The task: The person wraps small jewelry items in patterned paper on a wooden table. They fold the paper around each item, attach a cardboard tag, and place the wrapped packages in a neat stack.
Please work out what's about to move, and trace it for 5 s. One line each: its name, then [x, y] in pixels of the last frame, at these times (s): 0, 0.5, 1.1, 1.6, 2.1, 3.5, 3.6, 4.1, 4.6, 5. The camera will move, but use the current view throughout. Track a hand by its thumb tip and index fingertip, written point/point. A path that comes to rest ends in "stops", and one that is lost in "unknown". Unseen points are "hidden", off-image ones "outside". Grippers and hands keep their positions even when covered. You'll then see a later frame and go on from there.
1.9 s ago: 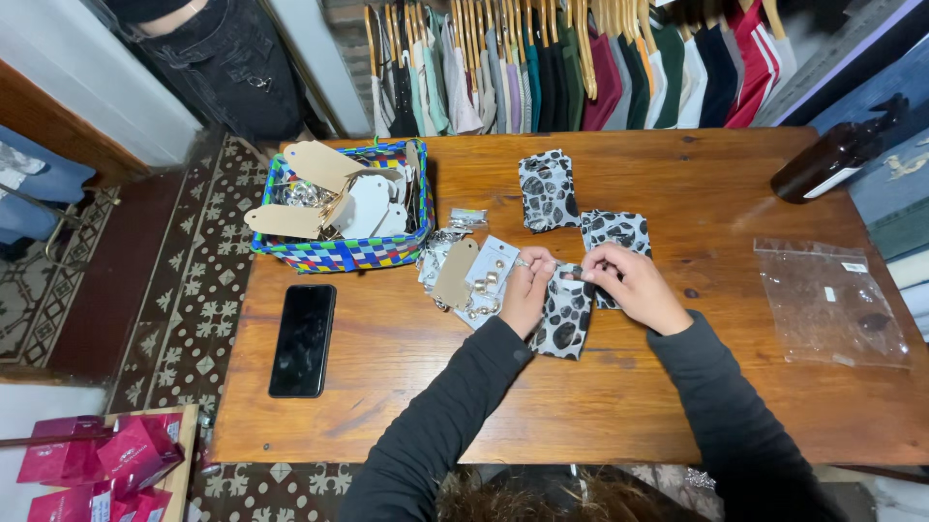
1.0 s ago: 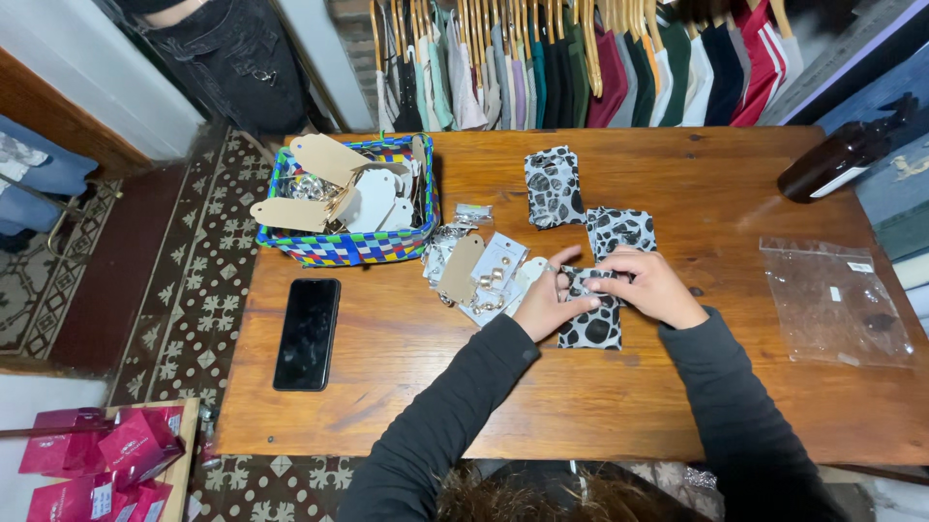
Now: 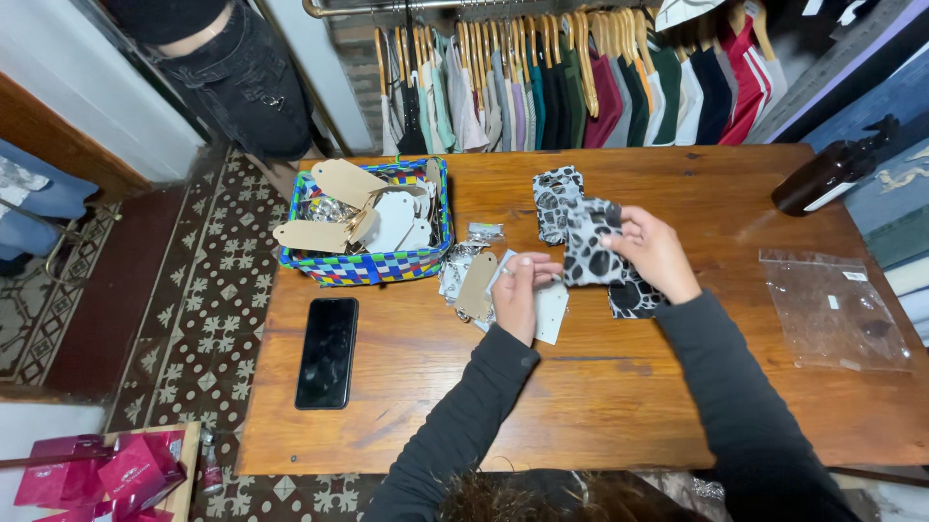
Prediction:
black and white patterned bag: [592, 244] [558, 209] stops
black and white patterned bag: [633, 287] [633, 287] [633, 287] [633, 287] [623, 273] [594, 302] [600, 301] [581, 345] [580, 361] [578, 364]
left hand: [524, 260]/[547, 258] [604, 313]/[610, 326] [616, 328]/[598, 350] [613, 319]/[593, 344] [609, 314]/[604, 332] [573, 279]/[570, 274] [574, 282]/[578, 277] [599, 302]/[590, 301] [593, 309]/[584, 311] [591, 308]/[582, 318]
right hand: [599, 241]/[606, 215] [572, 203]/[575, 175] [535, 271]/[536, 266] [632, 243]/[630, 234] [634, 239]/[637, 239] [605, 270]/[597, 263] [628, 254]/[604, 246] [600, 269]/[599, 263] [504, 295]/[501, 233] [519, 274]/[514, 241]

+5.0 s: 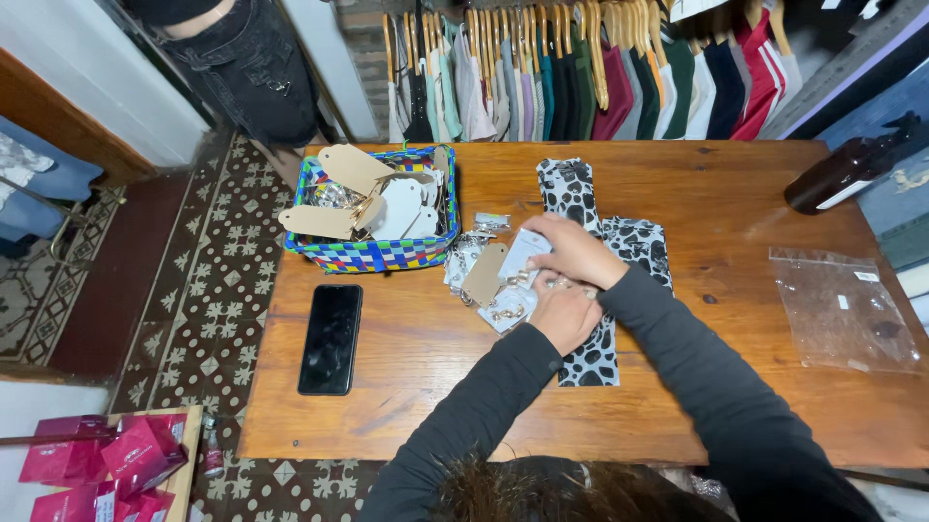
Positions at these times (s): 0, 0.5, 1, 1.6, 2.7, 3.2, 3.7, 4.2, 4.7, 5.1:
black and white patterned bag: [589, 351] [591, 323] [589, 329] [582, 329] [609, 306] [628, 312] [638, 306] [594, 330] stops
white card of earrings: [524, 257] [607, 244] [619, 253] [602, 258] [595, 246] [608, 251] [615, 247] [610, 265] [602, 267] [592, 263]
left hand: [598, 299]/[588, 309] [591, 282]/[589, 276] [585, 277]/[585, 273] [588, 269]/[587, 273] [562, 276]/[580, 264] [582, 277]/[582, 262] [585, 279]/[586, 272] [575, 272]/[582, 270] [563, 260]/[575, 250] [584, 270]/[584, 240]
right hand: [527, 263]/[522, 229] [625, 244]/[628, 209] [638, 249]/[633, 218] [615, 255]/[606, 229] [613, 271]/[613, 260] [623, 253]/[635, 219] [624, 256]/[634, 222] [621, 273]/[619, 248] [620, 272]/[614, 247] [605, 287]/[605, 272]

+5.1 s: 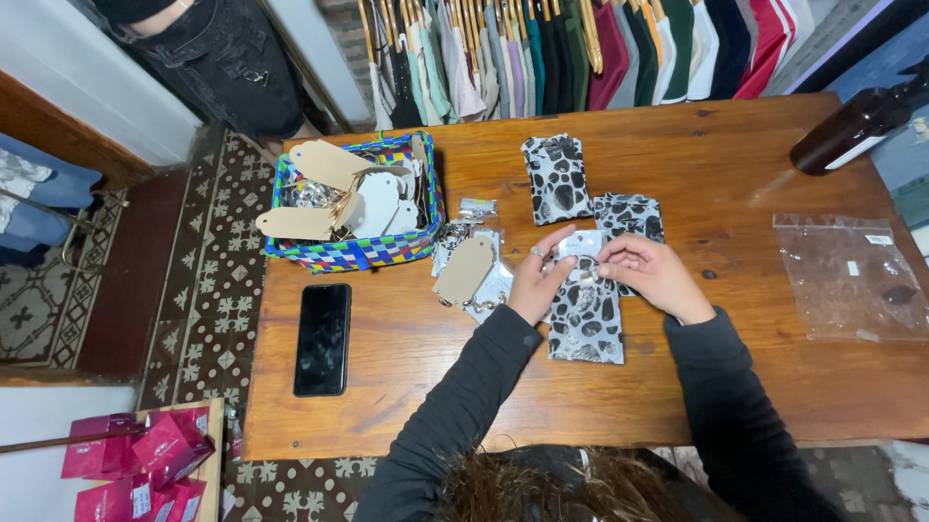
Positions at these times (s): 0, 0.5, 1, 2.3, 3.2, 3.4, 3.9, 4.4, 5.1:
black and white patterned bag: [586, 312] [591, 305] [590, 290] [575, 274] [587, 293] [600, 295] [576, 294] [598, 274] [504, 172]
left hand: [574, 255]/[573, 222] [563, 253]/[574, 233] [562, 249]/[573, 245] [590, 277]/[560, 231] [572, 262]/[573, 262] [575, 259]/[577, 264] [552, 247]/[560, 252] [577, 265]/[564, 258] [486, 156]/[474, 146]
right hand: [597, 271]/[596, 255] [594, 257]/[597, 257] [603, 251]/[602, 251] [610, 245]/[605, 237] [583, 274]/[583, 237] [596, 263]/[597, 250] [587, 279]/[592, 238] [609, 250]/[621, 224] [640, 232]/[642, 223]

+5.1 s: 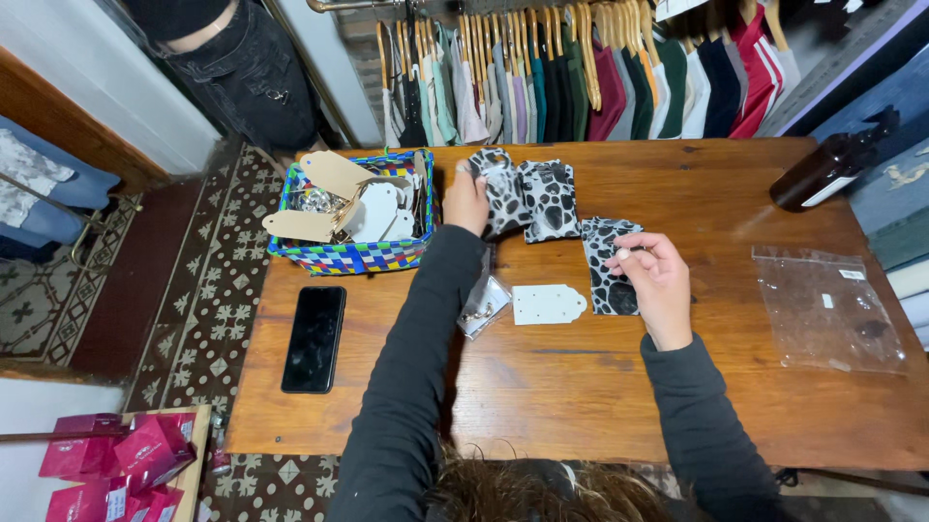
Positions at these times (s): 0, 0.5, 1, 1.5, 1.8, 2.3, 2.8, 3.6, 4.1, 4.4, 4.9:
black and white patterned bag: [610, 265] [610, 265] [612, 264] [590, 288] [566, 314] [562, 310] [577, 314] [558, 318] [562, 320] [527, 294] [522, 296]
white jewelry tag: [547, 303] [547, 303] [547, 303] [547, 303] [547, 303] [547, 303] [547, 303] hidden hidden [566, 299] [563, 273]
left hand: [483, 177]/[473, 167] [491, 173]/[470, 158] [589, 278]/[591, 254] [558, 272]/[552, 239] [564, 276]/[559, 251] [551, 270]/[559, 266] [551, 287]/[571, 287] [544, 281]/[557, 282] [548, 285]/[557, 289] [512, 259]/[525, 265] [506, 258]/[518, 263]
right hand: [620, 252]/[622, 244] [634, 251]/[635, 242] [615, 258]/[617, 253] [606, 258]/[601, 253] [637, 251]/[580, 270] [573, 284]/[575, 262] [578, 275]/[577, 273] [562, 327]/[584, 324] [564, 301]/[569, 298] [565, 321]/[567, 295] [564, 298]/[578, 254]

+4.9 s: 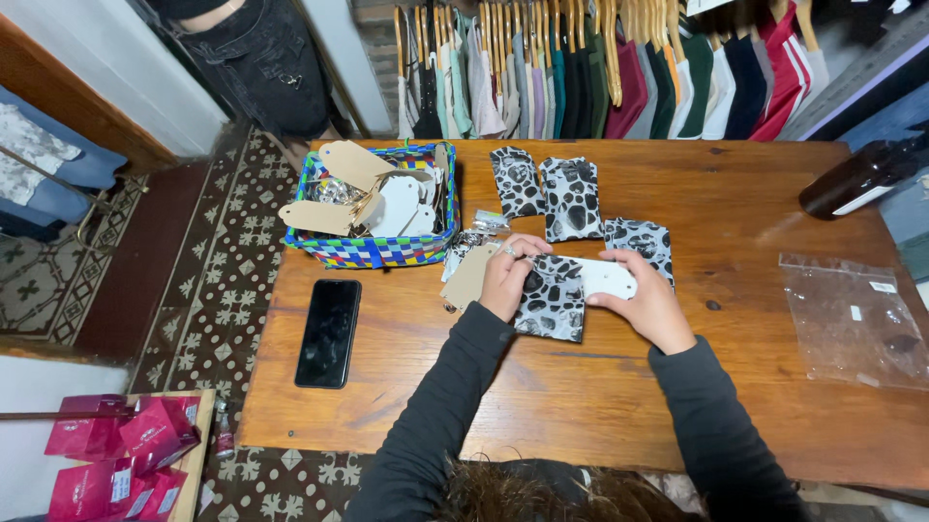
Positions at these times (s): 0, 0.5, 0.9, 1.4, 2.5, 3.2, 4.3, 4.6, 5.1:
black and white patterned bag: [552, 299] [572, 294] [582, 293] [585, 294] [581, 304] [565, 315] [584, 298] [595, 302] [586, 301]
white jewelry tag: [604, 280] [613, 253] [613, 243] [586, 257] [573, 282] [579, 279] hidden hidden hidden
left hand: [529, 256]/[542, 262] [553, 266]/[564, 268] [558, 268]/[569, 267] [563, 275]/[575, 272] [568, 275]/[569, 271] [573, 275]/[570, 273] [572, 280]/[566, 273] [577, 290]/[572, 284] [590, 302]/[584, 263]
right hand: [587, 300]/[603, 255] [636, 267]/[637, 249] [650, 244]/[672, 208] [620, 224]/[606, 218] [613, 245]/[603, 241] [607, 260]/[606, 248] [599, 268]/[601, 264] [602, 263]/[603, 267] [615, 259]/[616, 267]

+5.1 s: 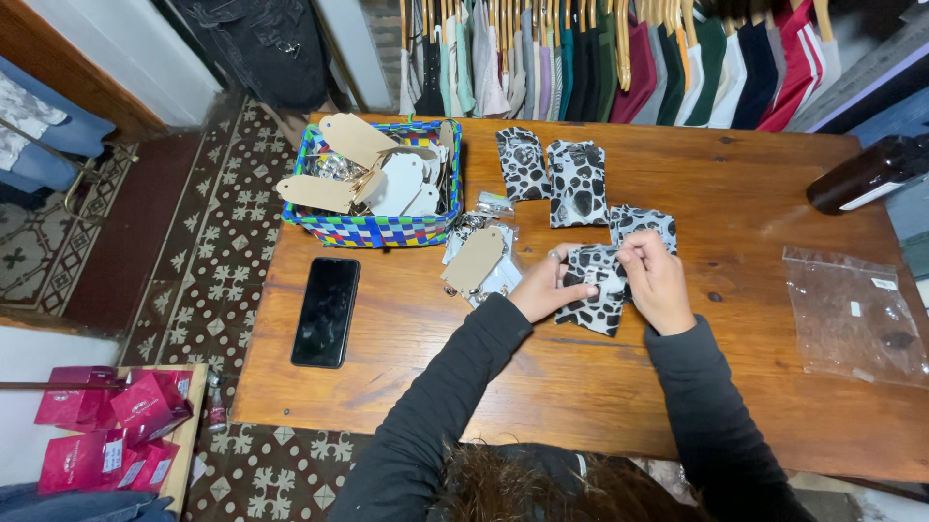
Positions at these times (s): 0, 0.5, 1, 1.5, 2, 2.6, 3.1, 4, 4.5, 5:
black and white patterned bag: [594, 289] [582, 276] [577, 254] [566, 218] stops
black and white patterned bag: [644, 228] [644, 228] [644, 228] [644, 228] [644, 228] [649, 259] [615, 287] [606, 310] [617, 309] [583, 304]
brown cardboard jewelry tag: [473, 260] [473, 260] [473, 260] [473, 260] [468, 243] [561, 267] [572, 326] [572, 326] [572, 326] hidden
left hand: [596, 289]/[590, 249] [569, 251]/[574, 245] [538, 237]/[537, 219] [602, 296]/[617, 287] [493, 271]/[481, 248] [570, 290]/[564, 270] [597, 272]/[590, 248] [599, 289]/[590, 273] [591, 283]/[590, 278] [564, 274]/[567, 291]
right hand: [624, 245]/[624, 254] [592, 267]/[594, 242] [606, 229]/[608, 216] [596, 191]/[599, 166] [658, 248]/[666, 225] [666, 234]/[668, 233] [606, 266]/[610, 246] [607, 263]/[602, 260] [619, 263]/[611, 264] [604, 292]/[597, 275]

